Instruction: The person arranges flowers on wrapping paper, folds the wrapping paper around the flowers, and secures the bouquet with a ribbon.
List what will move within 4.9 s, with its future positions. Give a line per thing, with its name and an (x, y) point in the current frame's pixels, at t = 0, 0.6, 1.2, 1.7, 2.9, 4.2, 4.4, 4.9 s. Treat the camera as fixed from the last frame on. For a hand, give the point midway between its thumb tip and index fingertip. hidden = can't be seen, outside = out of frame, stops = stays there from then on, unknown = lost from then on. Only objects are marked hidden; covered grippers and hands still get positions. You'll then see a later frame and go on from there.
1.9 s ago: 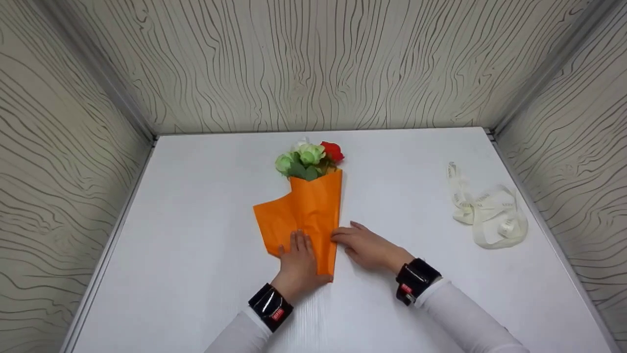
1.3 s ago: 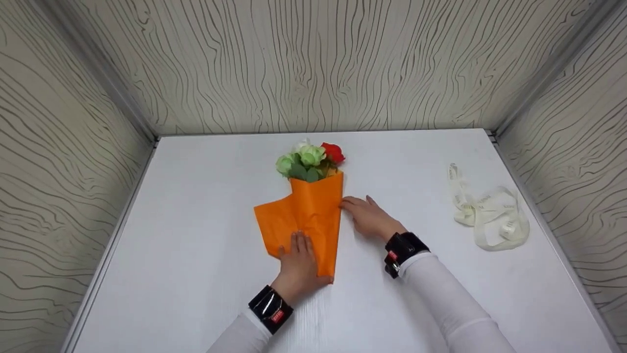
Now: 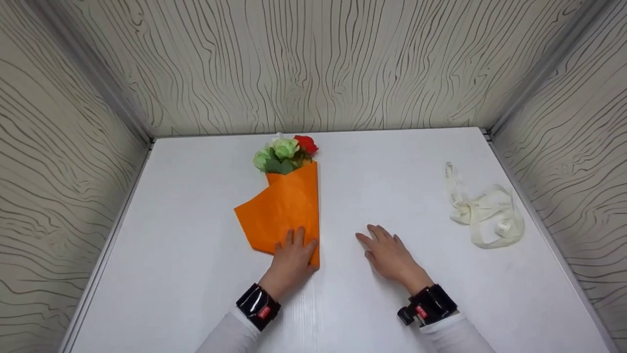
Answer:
flower bouquet wrapped in orange paper: (290, 195) (254, 182) (248, 176) stops
long cream ribbon: (483, 211) (483, 211) (483, 211) (483, 211) (371, 205) (340, 214) (334, 217) (333, 203)
left hand: (324, 260) (283, 242) (274, 236) (277, 239) (330, 255) (325, 234) (326, 229) (296, 213)

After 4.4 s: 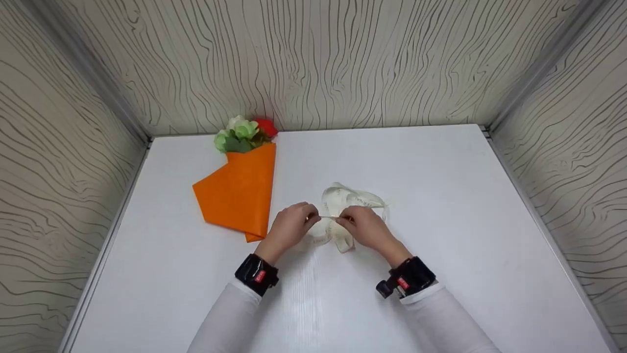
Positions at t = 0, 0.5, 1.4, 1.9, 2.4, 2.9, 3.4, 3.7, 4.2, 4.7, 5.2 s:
long cream ribbon: (334, 215) (332, 201) (318, 196) (319, 186) (314, 205) (319, 214) (316, 239) (318, 239) (319, 233) (325, 211) (324, 212)
left hand: (325, 227) (295, 211) (220, 211) (168, 200) (135, 217) (168, 234) (170, 249) (189, 262) (183, 258) (153, 232) (124, 232)
right hand: (346, 230) (383, 207) (426, 200) (474, 190) (479, 210) (484, 206) (466, 222) (461, 228) (478, 223) (527, 201) (534, 199)

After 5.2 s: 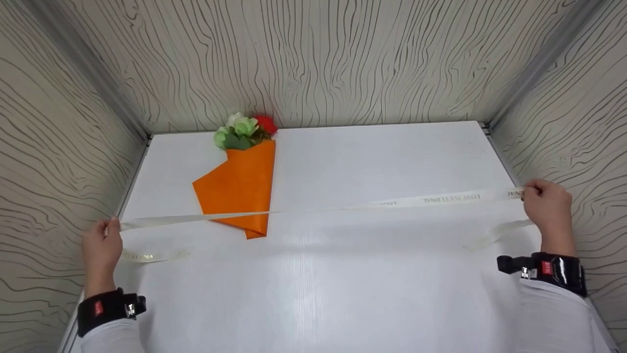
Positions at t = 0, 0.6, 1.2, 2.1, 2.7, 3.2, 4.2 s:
long cream ribbon: (323, 209) (320, 224) (319, 236) (319, 239) stops
left hand: (124, 229) (129, 243) (149, 252) (149, 261) (140, 265) (153, 242) (268, 214)
right hand: (533, 195) (509, 216) (477, 219) (477, 233) (476, 238) (470, 224) (380, 227)

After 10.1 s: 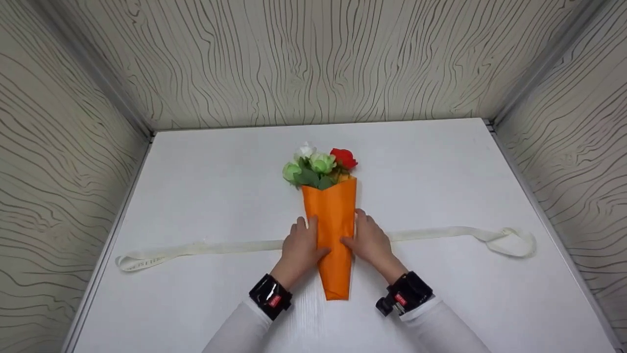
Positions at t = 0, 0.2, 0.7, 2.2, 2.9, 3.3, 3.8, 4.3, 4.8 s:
flower bouquet wrapped in orange paper: (329, 216) (329, 216) (327, 211) (322, 199) stops
long cream ribbon: (322, 241) (322, 241) (323, 236) (323, 223) stops
left hand: (331, 244) (334, 252) (331, 250) (248, 248) (210, 250) (211, 245) (211, 242) (211, 238) (208, 223)
right hand: (355, 236) (352, 245) (347, 248) (433, 227) (468, 228) (466, 224) (462, 222) (466, 215) (464, 208)

